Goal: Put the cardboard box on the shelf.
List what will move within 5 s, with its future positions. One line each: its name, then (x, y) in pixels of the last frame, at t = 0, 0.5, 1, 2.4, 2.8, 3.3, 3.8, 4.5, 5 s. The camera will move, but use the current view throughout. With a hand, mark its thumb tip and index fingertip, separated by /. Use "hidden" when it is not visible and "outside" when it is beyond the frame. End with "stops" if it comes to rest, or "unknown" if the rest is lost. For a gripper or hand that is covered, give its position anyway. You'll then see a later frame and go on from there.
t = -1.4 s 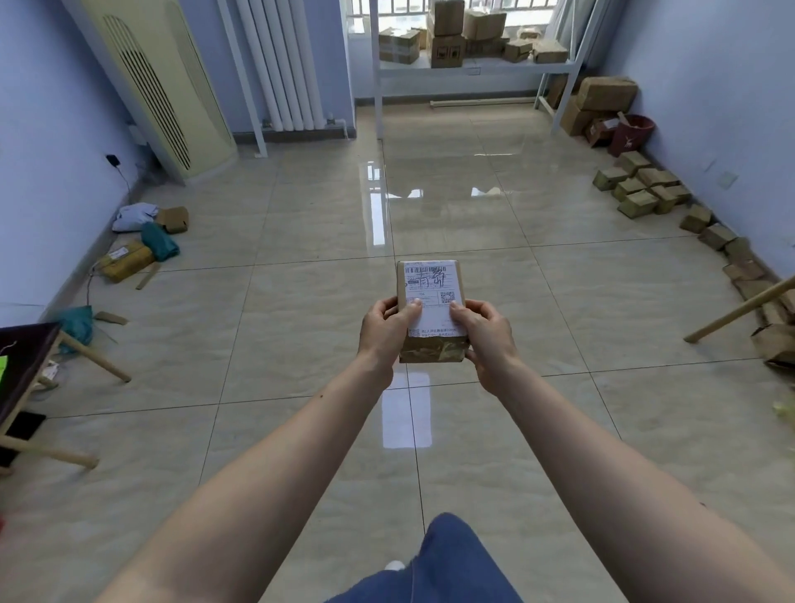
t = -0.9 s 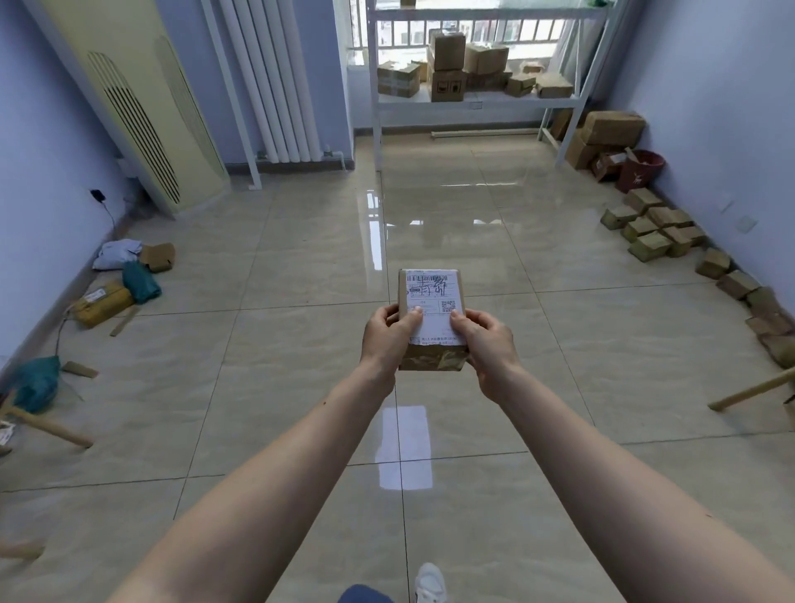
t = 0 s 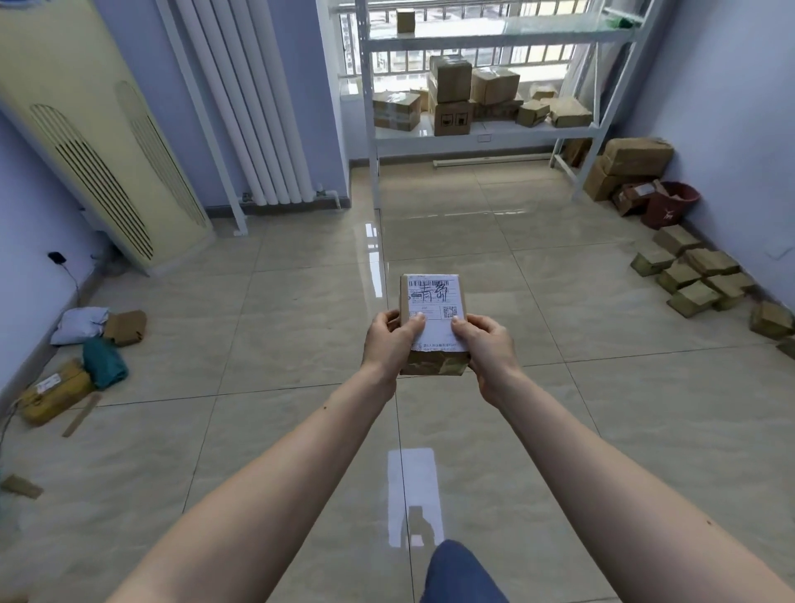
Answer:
small cardboard box with white shipping label: (434, 323) (429, 214) (413, 150) (407, 37) (408, 8) outside outside outside outside
left hand: (419, 314)/(401, 311) (418, 203)/(411, 206) (405, 141)/(398, 146) (402, 30)/(402, 34) (403, 3)/(399, 7) outside outside outside outside
right hand: (451, 322)/(453, 318) (442, 210)/(444, 214) (423, 147)/(425, 149) (414, 34)/(415, 35) (414, 3)/(420, 7) outside outside outside outside

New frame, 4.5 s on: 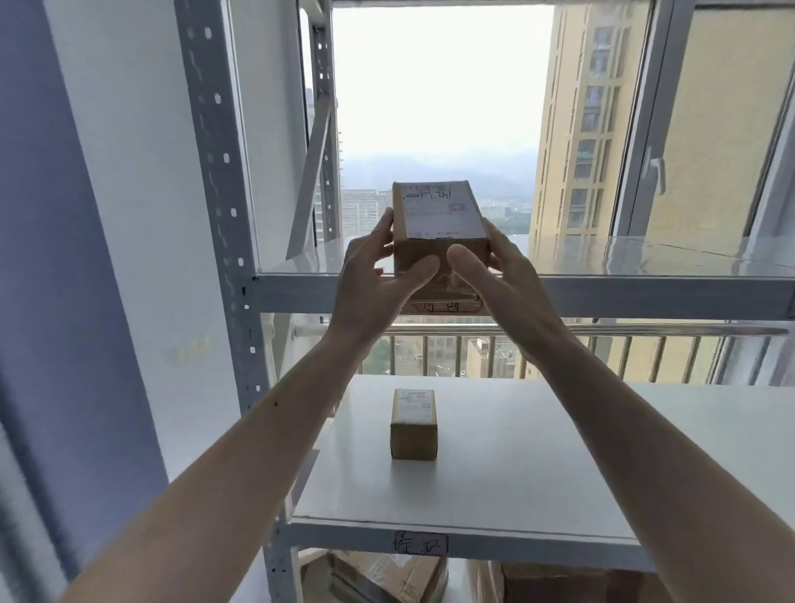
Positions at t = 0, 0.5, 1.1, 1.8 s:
left hand: (435, 257)/(398, 205) (427, 260)/(416, 219) (427, 242)/(414, 226) (425, 238)/(408, 235)
right hand: (450, 251)/(459, 216) (446, 254)/(450, 233) (442, 243)/(452, 246) (440, 239)/(451, 243)

